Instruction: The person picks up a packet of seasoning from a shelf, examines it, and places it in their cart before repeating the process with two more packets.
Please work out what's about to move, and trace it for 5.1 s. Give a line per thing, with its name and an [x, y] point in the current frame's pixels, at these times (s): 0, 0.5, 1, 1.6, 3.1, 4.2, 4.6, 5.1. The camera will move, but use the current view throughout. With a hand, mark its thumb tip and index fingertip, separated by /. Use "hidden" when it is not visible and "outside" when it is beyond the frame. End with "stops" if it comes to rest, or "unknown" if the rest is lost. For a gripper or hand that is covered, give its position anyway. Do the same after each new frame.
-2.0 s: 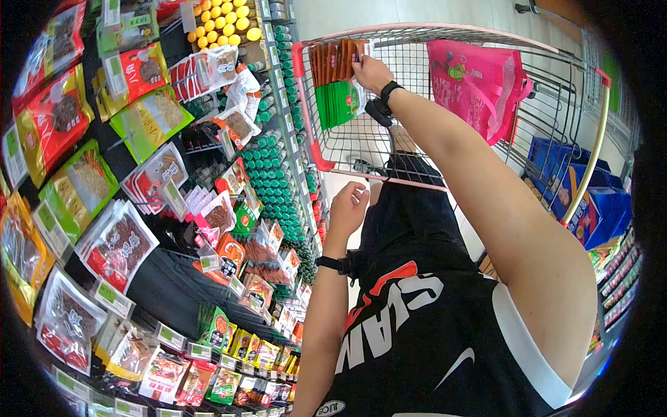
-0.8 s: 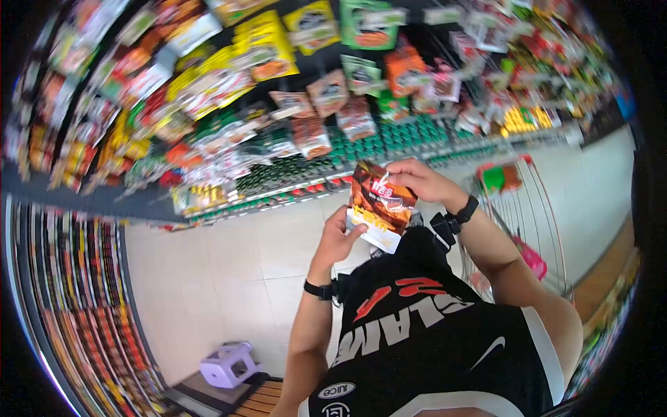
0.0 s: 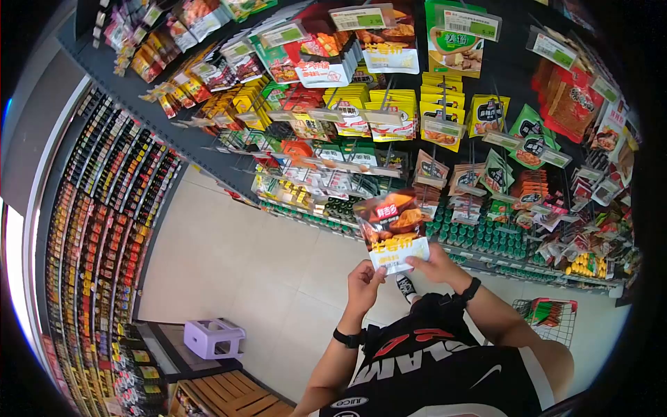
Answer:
brown and white ginger powder packet: [394, 231] [409, 160] [394, 116] [395, 63] [388, 47] stops
clear hinged price tag holder: [361, 18] [361, 18] [361, 18] outside [361, 19] stops
left hand: [383, 270]/[382, 269] [386, 197]/[384, 195] [363, 65]/[342, 32] [329, 55]/[321, 10] [337, 184]/[345, 167] [448, 308]/[450, 307] [528, 337]/[516, 350] [523, 376]/[513, 375]
right hand: [406, 262]/[401, 253] [420, 193]/[412, 177] [406, 145]/[406, 124] [396, 85]/[401, 79] [382, 82]/[397, 62] [462, 317]/[471, 305] [485, 357]/[491, 354] [512, 384]/[512, 385]

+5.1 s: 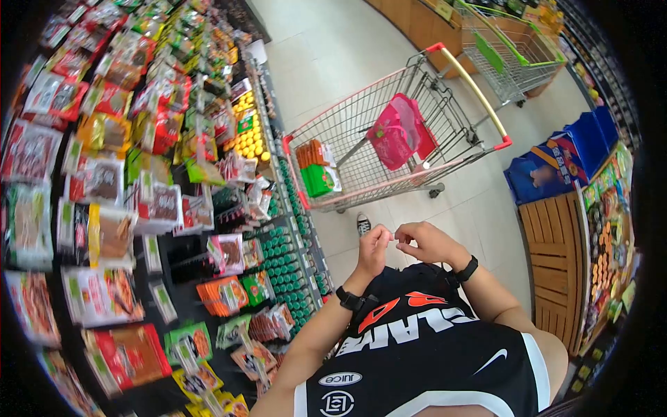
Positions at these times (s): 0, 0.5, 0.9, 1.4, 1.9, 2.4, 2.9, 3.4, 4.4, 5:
brown and white ginger powder packet: hidden hidden [321, 148] [324, 150] [326, 150] [389, 125] [339, 217] [343, 389] outside outside
left hand: [385, 232]/[390, 241] [352, 155]/[354, 160] [329, 160]/[325, 159] [333, 160]/[328, 164] [341, 153]/[340, 156] [395, 134]/[396, 131] [392, 293]/[394, 292] [438, 374]/[442, 371] [440, 388]/[445, 384] [437, 399]/[443, 394]
right hand: [400, 247]/[401, 239] [375, 161]/[378, 157] [379, 155]/[383, 150] [381, 148]/[385, 143] [414, 149]/[415, 145] [404, 129]/[391, 109] [354, 221]/[349, 221] [357, 391]/[344, 392] outside outside

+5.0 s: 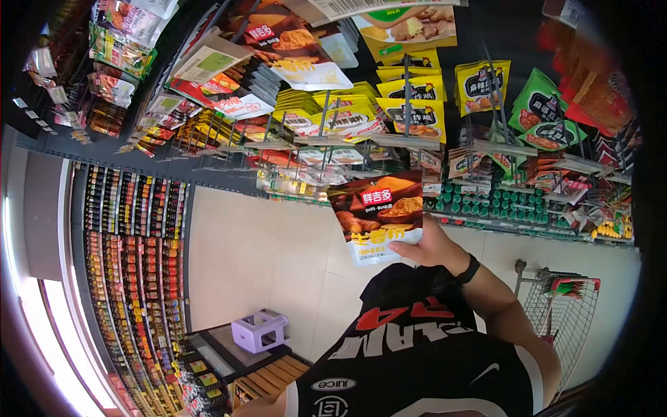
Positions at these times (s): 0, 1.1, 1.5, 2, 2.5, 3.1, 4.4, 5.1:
brown and white ginger powder packet: [380, 218] [318, 131] [314, 117] [286, 88] [277, 84] stops
clear hinged price tag holder: [200, 65] [200, 65] [190, 49] [202, 31] [201, 33] [206, 31] [212, 35] [217, 41]
left hand: [341, 353]/[343, 357] [230, 126]/[224, 82] [213, 108]/[174, 65] [224, 96]/[178, 52] [227, 101]/[176, 52] [234, 100]/[177, 50] [237, 99]/[188, 52] [238, 99]/[190, 55]
right hand: [392, 249]/[386, 222] [355, 166]/[364, 142] [350, 158]/[359, 139] [314, 127]/[325, 109] [306, 116]/[314, 94] [305, 116]/[313, 96] [305, 128]/[321, 88] [302, 130]/[316, 91]

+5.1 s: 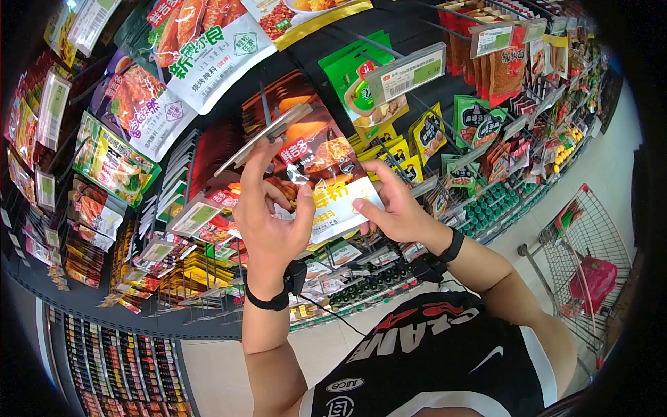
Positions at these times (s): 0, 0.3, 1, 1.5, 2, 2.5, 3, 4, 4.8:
brown and white ginger powder packet: [319, 177] [319, 174] [320, 175] [319, 166] [312, 160] [310, 152] stops
clear hinged price tag holder: [263, 139] [258, 127] [258, 128] [256, 128] [264, 145] [280, 148] stops
left hand: [303, 187]/[263, 141] [301, 185]/[257, 135] [305, 183]/[260, 136] [316, 182]/[260, 136] [325, 191]/[269, 145] [376, 266]/[374, 236] [412, 305]/[417, 292] [560, 273]/[561, 285] [592, 228]/[590, 231]
right hand: [355, 205]/[351, 172] [357, 203]/[353, 172] [358, 202]/[356, 164] [357, 200]/[346, 152] [342, 191]/[332, 144] [350, 215]/[343, 162] [397, 260]/[388, 237] [602, 286]/[601, 286] [620, 284]/[619, 283]

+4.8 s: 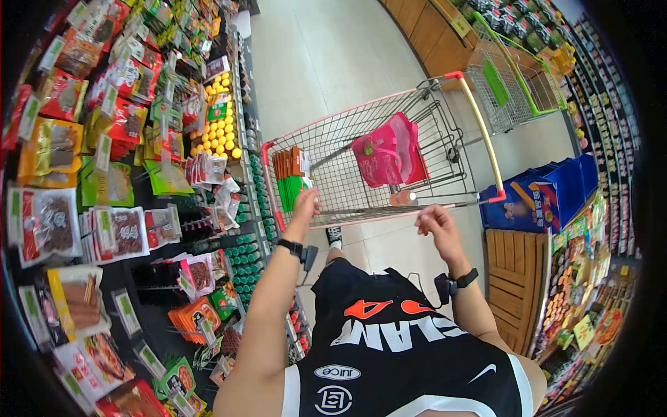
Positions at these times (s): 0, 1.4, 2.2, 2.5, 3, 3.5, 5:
brown and white ginger powder packet: [301, 162] [305, 154] [417, 173] [436, 227] [422, 332] [402, 409] outside
left hand: [316, 191]/[319, 190] [319, 169]/[300, 165] [410, 199]/[406, 189] [450, 248]/[438, 226] [419, 332]/[407, 326] [411, 393]/[407, 387] outside
right hand: [423, 217]/[421, 217] [419, 195]/[417, 193] [438, 205]/[429, 167] [431, 236]/[412, 218] [421, 316]/[407, 311] [413, 385]/[406, 383] outside

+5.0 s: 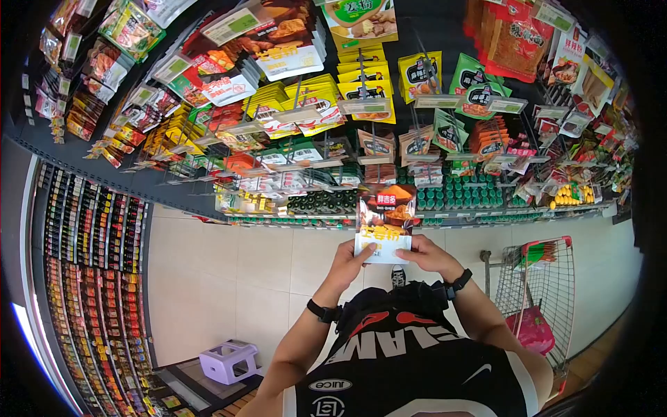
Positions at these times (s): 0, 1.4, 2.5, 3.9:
brown and white ginger powder packet: [385, 223] [211, 107] [176, 74] [174, 75]
clear hinged price tag holder: [233, 25] [233, 25] [190, 13] [154, 61]
left hand: [373, 246]/[376, 246] [229, 126]/[217, 96] [204, 69]/[200, 25] [176, 298]/[277, 297]
right hand: [397, 253]/[389, 247] [341, 142]/[340, 142] [296, 86]/[299, 85] [341, 131]/[346, 109]

